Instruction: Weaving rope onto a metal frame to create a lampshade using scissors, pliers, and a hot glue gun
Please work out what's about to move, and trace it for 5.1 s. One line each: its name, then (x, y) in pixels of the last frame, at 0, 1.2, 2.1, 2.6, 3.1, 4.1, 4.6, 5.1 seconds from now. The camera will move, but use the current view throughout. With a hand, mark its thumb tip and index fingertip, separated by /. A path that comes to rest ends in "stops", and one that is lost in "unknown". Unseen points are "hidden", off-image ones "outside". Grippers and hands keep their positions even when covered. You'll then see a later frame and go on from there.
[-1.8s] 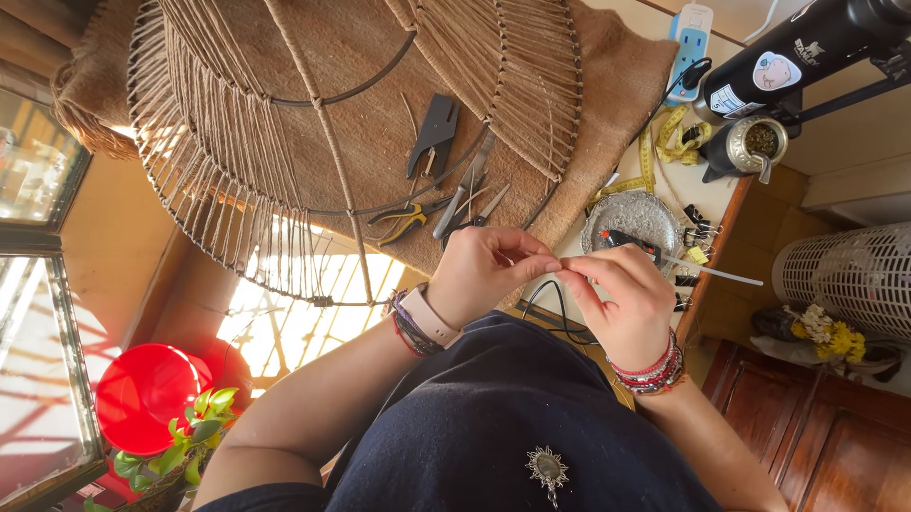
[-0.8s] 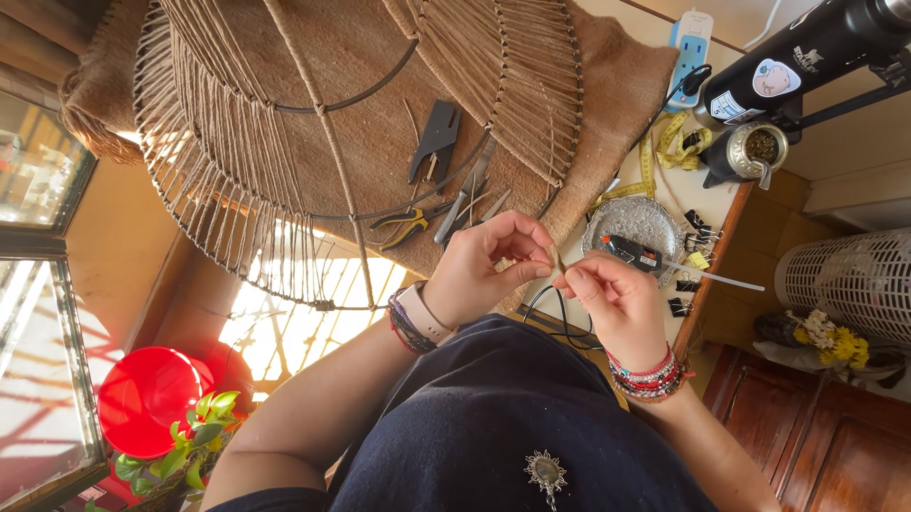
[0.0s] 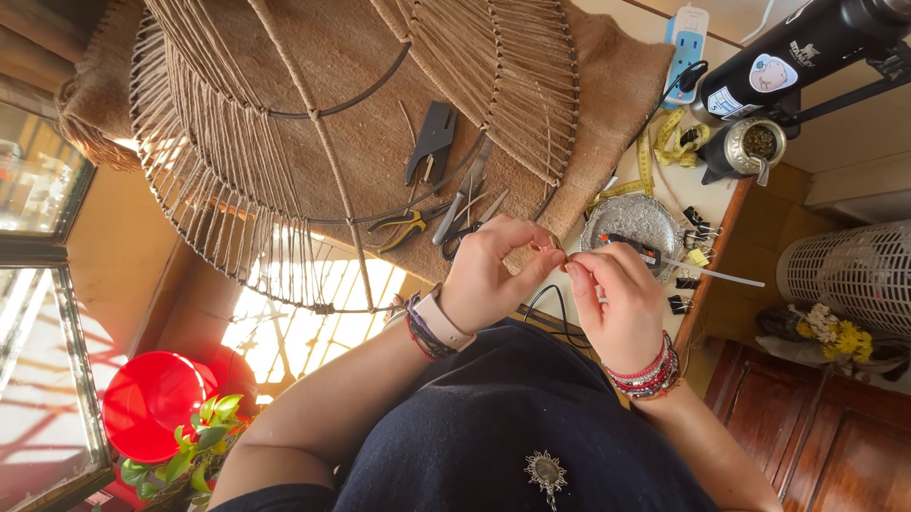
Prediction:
brown paper strip: (557, 257) (557, 267) (544, 261) (550, 266) (552, 259) (546, 273) (471, 269) (360, 313)
left hand: (561, 255)/(552, 253) (569, 277)/(555, 262) (547, 273)/(547, 268) (549, 278)/(541, 272) (558, 259)/(552, 255) (537, 269)/(533, 267) (459, 273)/(452, 276) (322, 303)/(328, 307)
right hand: (573, 261)/(571, 269) (572, 260)/(573, 280) (561, 267)/(552, 264) (563, 261)/(559, 266) (562, 262)/(565, 273) (563, 263)/(559, 265) (483, 264)/(486, 264) (385, 295)/(390, 299)

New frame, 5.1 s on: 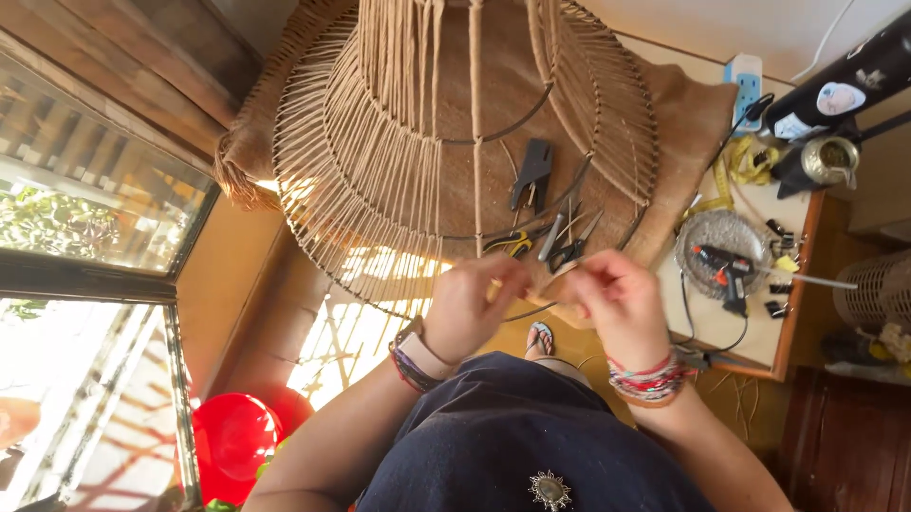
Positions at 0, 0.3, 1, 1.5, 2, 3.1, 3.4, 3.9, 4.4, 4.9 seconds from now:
brown paper strip: (552, 289) (522, 309) (499, 344) (492, 346) (476, 339) (478, 330) (479, 339) (467, 353) (477, 342) (490, 347)
left hand: (524, 279)/(527, 283) (529, 330)/(508, 321) (488, 327)/(480, 336) (475, 343)/(477, 363) (477, 352)/(468, 374) (478, 346)/(459, 380) (473, 379)/(472, 356) (448, 336)/(456, 384) (482, 362)/(454, 388) (489, 330)/(459, 357)
right hand: (571, 274)/(573, 278) (535, 310)/(537, 314) (512, 327)/(519, 333) (503, 312)/(507, 323) (485, 312)/(496, 322) (486, 298)/(496, 318) (482, 308)/(495, 326) (472, 320)/(478, 339) (484, 317)/(489, 329) (491, 311)/(494, 327)

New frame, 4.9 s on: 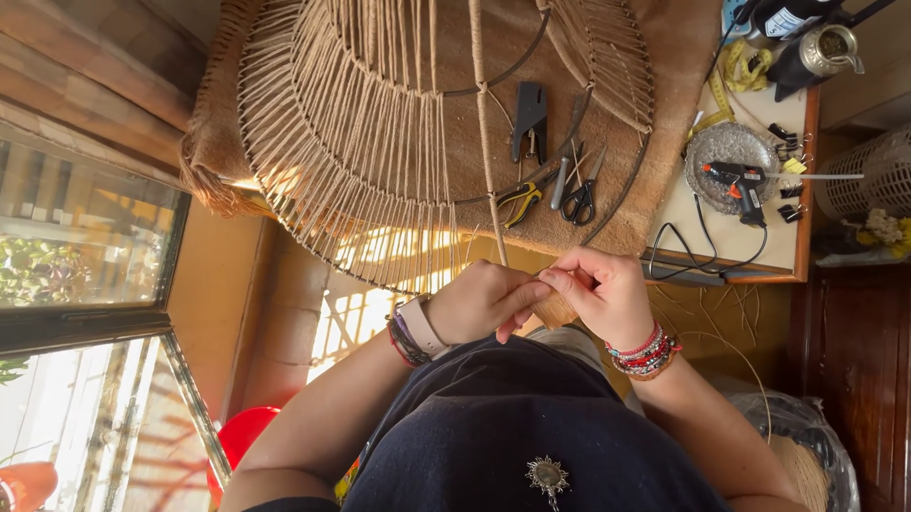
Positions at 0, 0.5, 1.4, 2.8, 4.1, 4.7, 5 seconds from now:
brown paper strip: (552, 306) (598, 262) (555, 201) (663, 255) (608, 335) (617, 288) (617, 290)
black-handled scissors: (581, 198) (581, 198) (585, 210) (656, 309) (649, 298) (685, 296) (681, 298)
left hand: (550, 288)/(522, 323) (594, 244)/(578, 269) (542, 198)/(534, 203) (659, 278)/(665, 233) (602, 321)/(629, 260) (618, 304)/(620, 264) (612, 309)/(620, 268)
right hand: (545, 268)/(550, 284) (591, 229)/(595, 238) (576, 220)/(584, 215) (620, 339)/(628, 318) (617, 333)/(631, 300) (619, 302)/(645, 293) (619, 305)/(643, 296)

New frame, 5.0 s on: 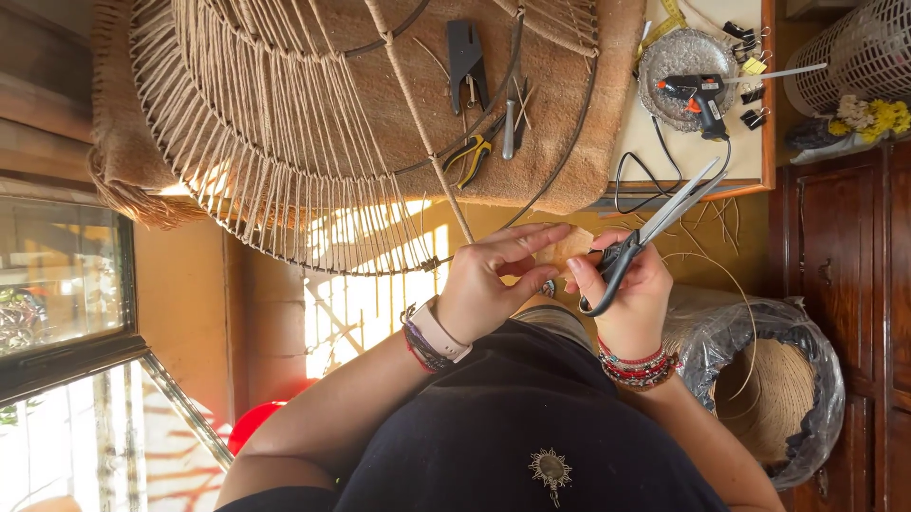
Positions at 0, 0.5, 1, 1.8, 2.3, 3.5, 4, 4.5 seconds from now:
brown paper strip: (567, 247) (548, 219) (550, 219) (561, 241) (565, 263) (556, 250) (581, 285) (581, 293)
black-handled scissors: (635, 242) (579, 270) (568, 261) (583, 262) (613, 306) (658, 298) (627, 300) (627, 301)
left hand: (561, 269)/(563, 226) (545, 242)/(538, 191) (549, 239)/(547, 190) (567, 264)/(568, 215) (546, 296)/(577, 243) (540, 275)/(560, 230) (568, 306)/(591, 266) (568, 315)/(590, 274)
right hand: (573, 260)/(596, 247) (552, 308)/(546, 278) (538, 301)/(543, 277) (549, 291)/(553, 286) (620, 360)/(606, 330) (690, 349)/(672, 332) (654, 357)/(640, 321) (650, 355)/(642, 319)

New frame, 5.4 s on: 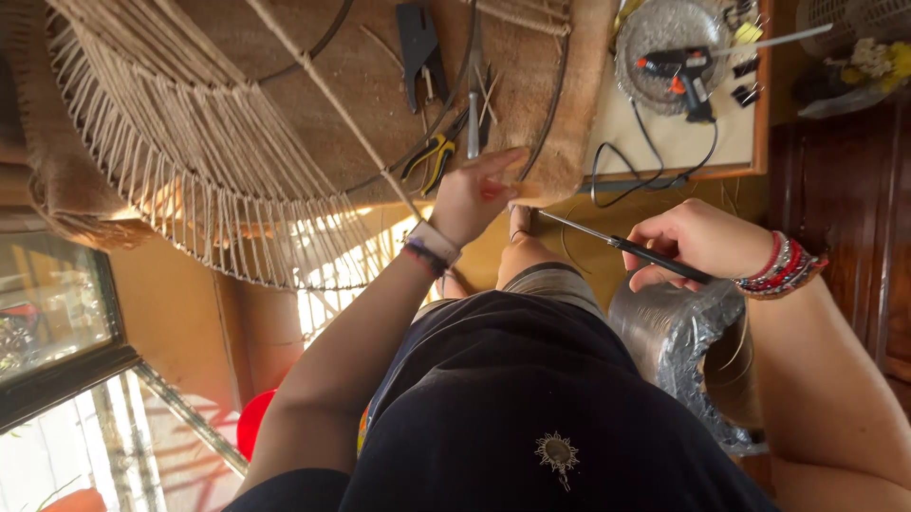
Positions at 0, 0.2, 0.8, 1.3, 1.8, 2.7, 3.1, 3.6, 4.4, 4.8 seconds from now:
brown paper strip: (524, 188) (537, 173) (592, 116) (506, 284) (463, 354) (590, 377) (515, 143) (569, 137) stops
black-handled scissors: (621, 243) (645, 204) (653, 175) (575, 259) (556, 291) (594, 334) (585, 227) (552, 142) (499, 141) (499, 141)
long tan rope strand: (756, 266) (756, 266) (756, 266) (756, 266) (756, 266) (756, 266) (756, 266) (756, 266) (756, 266) (809, 322)
left hand: (514, 190)/(524, 150) (509, 142)/(530, 114) (560, 143)/(533, 87) (524, 261)/(482, 163) (497, 303)/(463, 198) (573, 341)/(573, 233) (513, 162)/(514, 143) (522, 188)/(524, 154) (764, 315)/(779, 312) (772, 317)/(782, 317)
right hand: (632, 287)/(638, 275) (655, 244)/(661, 237) (662, 222)/(660, 206) (594, 318)/(584, 281) (567, 344)/(569, 314) (592, 389)/(604, 362) (578, 256)/(580, 243) (544, 180)/(550, 153) (733, 318)/(744, 307) (700, 323)/(718, 324)

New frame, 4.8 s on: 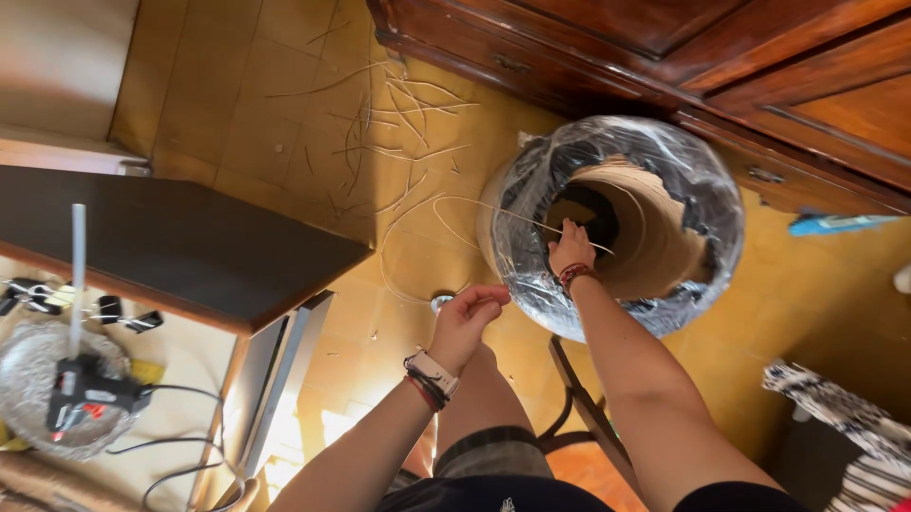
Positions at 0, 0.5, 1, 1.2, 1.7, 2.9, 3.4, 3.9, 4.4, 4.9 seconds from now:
long tan rope strand: (548, 228) (498, 262) outside outside outside outside outside outside outside outside
left hand: (497, 305)/(505, 290) (469, 313)/(477, 295) (329, 479)/(340, 486) outside outside outside outside outside outside outside
right hand: (550, 241)/(565, 217) (518, 267)/(521, 274) (410, 368)/(416, 356) outside outside outside outside outside outside outside

